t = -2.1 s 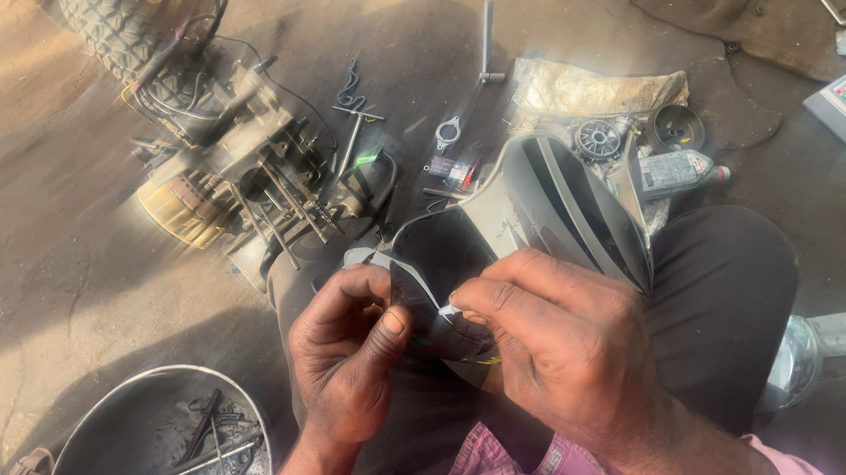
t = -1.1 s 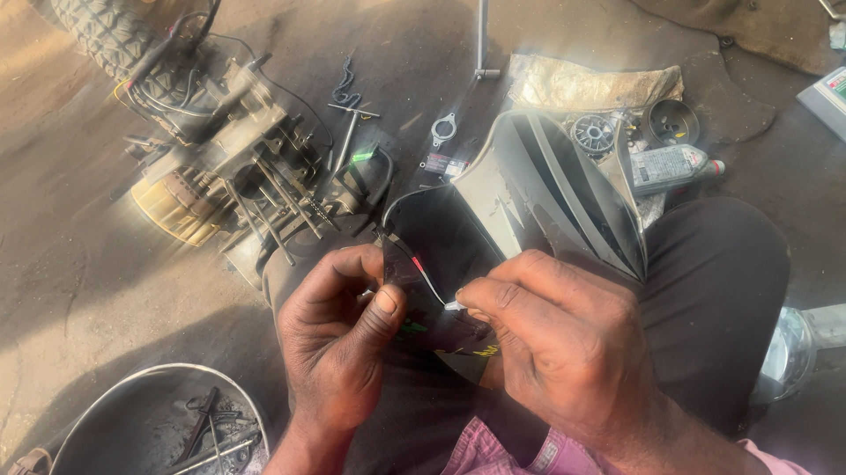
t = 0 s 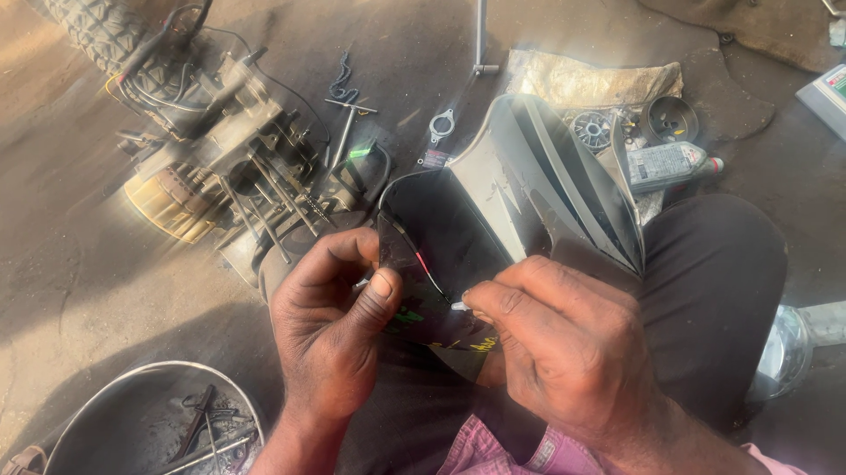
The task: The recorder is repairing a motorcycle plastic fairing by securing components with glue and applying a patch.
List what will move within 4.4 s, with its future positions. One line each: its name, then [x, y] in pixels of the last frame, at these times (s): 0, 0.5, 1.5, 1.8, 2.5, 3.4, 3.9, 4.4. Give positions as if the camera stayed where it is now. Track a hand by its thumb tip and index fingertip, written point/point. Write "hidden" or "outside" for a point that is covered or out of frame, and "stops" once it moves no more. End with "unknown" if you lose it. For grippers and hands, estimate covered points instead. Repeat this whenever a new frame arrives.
motorcycle fairing with black visor: [505, 235] [508, 238] [506, 271] [490, 269] [497, 274] [513, 295] stops
small white glue tube: [461, 306] [479, 317] [467, 77] [413, 109] [418, 79] [579, 18] [575, 15] [572, 18]
left hand: [393, 274]/[391, 253] [392, 275]/[391, 253] [402, 288]/[399, 263] [399, 286]/[393, 265] [400, 285]/[369, 253] [419, 253]/[366, 284] [405, 244]/[370, 282] [405, 233]/[374, 269]
right hand: [497, 302]/[474, 293] [506, 309]/[490, 301] [480, 64]/[480, 61] [430, 103]/[415, 100] [439, 76]/[426, 65] [586, 17]/[577, 5] [581, 9]/[577, 1] [577, 15]/[578, 2]

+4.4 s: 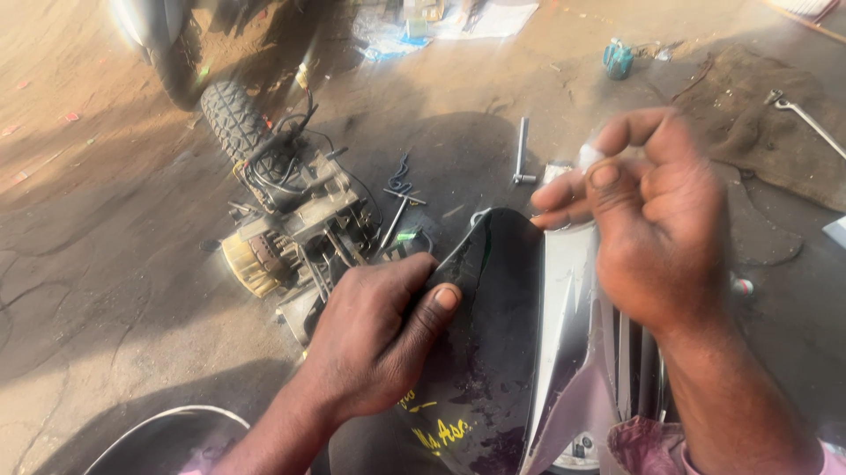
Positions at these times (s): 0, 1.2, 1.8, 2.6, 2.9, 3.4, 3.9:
motorcycle fairing with black visor: [531, 343] [539, 336] [541, 335] [538, 321] [537, 325] [535, 324] [529, 322]
small white glue tube: [590, 157] [573, 181] [577, 175] [588, 190] [526, 220] [505, 207] [501, 220]
left hand: [458, 285]/[424, 313] [539, 361]/[450, 251] [543, 363]/[458, 221] [540, 349]/[455, 219] [542, 354]/[459, 223] [536, 356]/[458, 223] [537, 349]/[456, 218]
right hand: [593, 156]/[594, 148] [575, 179]/[578, 166] [578, 175]/[581, 163] [604, 190]/[603, 181] [539, 221]/[537, 202] [518, 198]/[519, 187] [518, 207]/[513, 199]

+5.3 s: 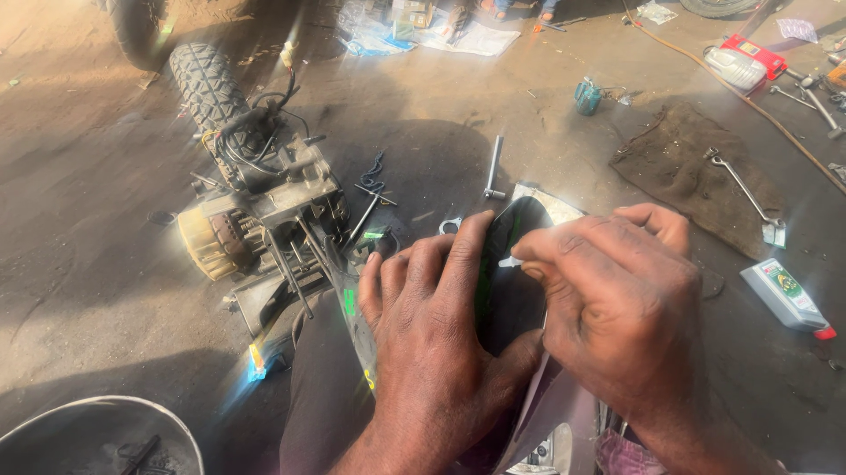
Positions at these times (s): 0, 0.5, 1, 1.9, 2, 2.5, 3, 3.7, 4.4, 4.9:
motorcycle fairing with black visor: [529, 327] [525, 324] [522, 324] [541, 317] [541, 317] [543, 319] [542, 318] [523, 324] [543, 321] [545, 322]
small white glue tube: [513, 261] [504, 281] [503, 280] [543, 225] [543, 223] [535, 195] [568, 234] [500, 287] [588, 262] [550, 278]
right hand: [530, 255]/[525, 255] [530, 266]/[515, 268] [528, 271]/[516, 271] [556, 221]/[563, 214] [556, 218]/[565, 211] [548, 191]/[551, 190] [585, 232]/[588, 217] [523, 277]/[513, 275] [589, 263]/[600, 253] [563, 272]/[569, 266]

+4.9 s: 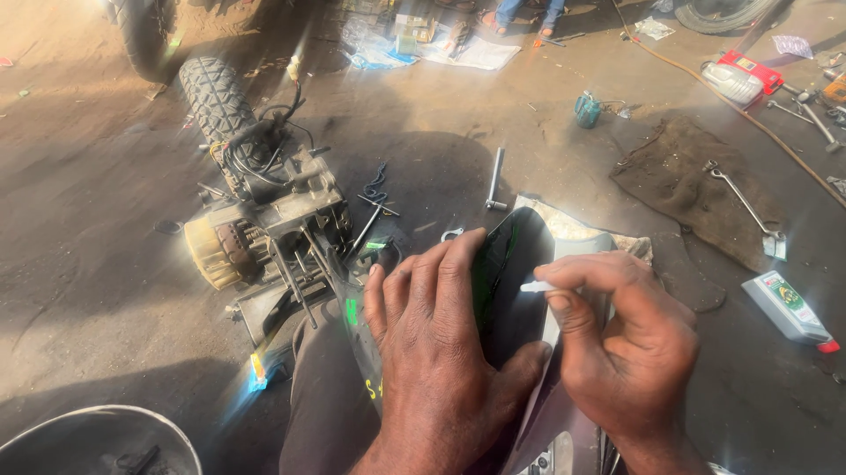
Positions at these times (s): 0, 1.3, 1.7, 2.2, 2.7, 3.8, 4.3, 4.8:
motorcycle fairing with black visor: [537, 330] [507, 340] [511, 341] [518, 332] [533, 330] [540, 330] [543, 329] [540, 339]
small white glue tube: [541, 286] [480, 334] [480, 331] [496, 295] [512, 266] [575, 223] [589, 214] [593, 216]
left hand: [537, 353]/[472, 234] [517, 338]/[428, 221] [521, 333]/[429, 224] [542, 334]/[434, 224] [537, 348]/[435, 227] [542, 361]/[450, 234] [557, 401]/[465, 236] [511, 421]/[467, 235]
right hand: [553, 281]/[558, 275] [517, 327]/[497, 321] [522, 322]/[498, 316] [517, 284]/[510, 287] [525, 253]/[527, 261] [581, 225]/[582, 213] [592, 216]/[599, 205] [597, 212]/[605, 204]

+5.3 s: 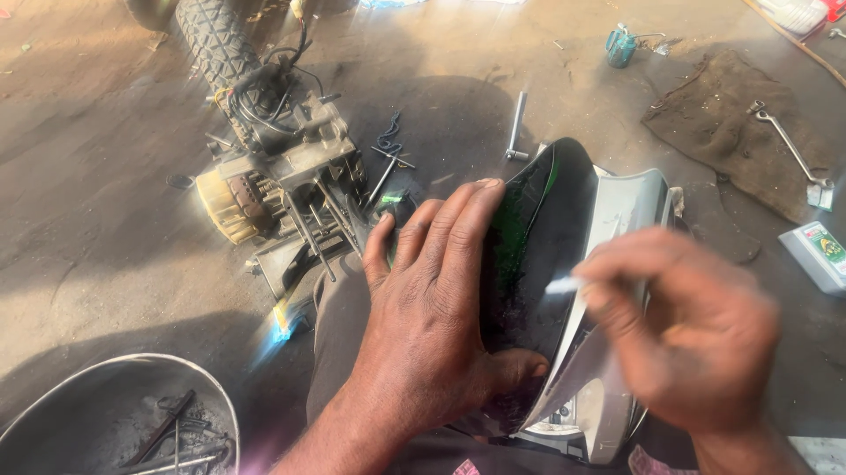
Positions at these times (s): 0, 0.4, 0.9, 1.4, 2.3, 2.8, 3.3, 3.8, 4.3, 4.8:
motorcycle fairing with black visor: [562, 293] [562, 285] [557, 283] [560, 285] [565, 290] [565, 288] [570, 293] [569, 294] [573, 292] [579, 297]
small white glue tube: [566, 285] [517, 318] [513, 315] [516, 306] [550, 319] [523, 296] [608, 240] [595, 271] [522, 336] [591, 277]
left hand: [528, 379]/[487, 184] [529, 366]/[488, 185] [531, 367]/[487, 183] [525, 365]/[486, 185] [527, 371]/[488, 184] [535, 356]/[488, 184] [528, 376]/[492, 186] [530, 376]/[491, 184] [546, 356]/[492, 185] [535, 375]/[496, 183]
right hand: [599, 273]/[598, 269] [538, 318]/[539, 307] [530, 318]/[534, 308] [531, 305]/[536, 300] [577, 320]/[576, 306] [546, 301]/[544, 293] [625, 253]/[631, 233] [611, 284]/[618, 264] [546, 337]/[539, 322] [613, 291]/[614, 271]

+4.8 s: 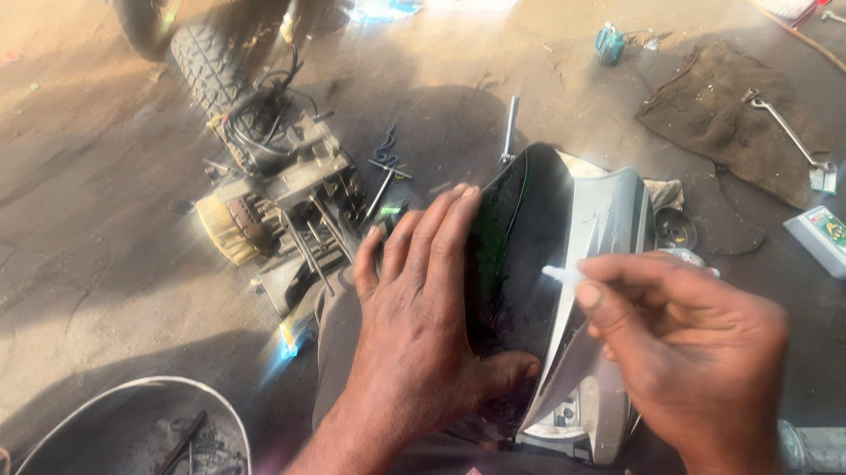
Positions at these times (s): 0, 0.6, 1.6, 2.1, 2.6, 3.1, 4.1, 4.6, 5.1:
small white glue tube: [566, 276] [592, 209] [594, 123] [598, 145] [590, 147] [584, 148] [545, 146] [542, 153] [530, 144]
left hand: [519, 376]/[462, 191] [528, 387]/[461, 200] [539, 407]/[458, 201] [472, 167]/[471, 193] [481, 176]/[475, 191] [490, 179]/[480, 189] [475, 182]/[484, 176] stops
right hand: [587, 288]/[588, 269] [604, 225]/[608, 206] [601, 124]/[598, 114] [599, 143]/[604, 132] [593, 143]/[597, 134] [587, 148]/[592, 135] [554, 149]/[568, 134] [556, 154]/[567, 146] [550, 142]/[556, 125]

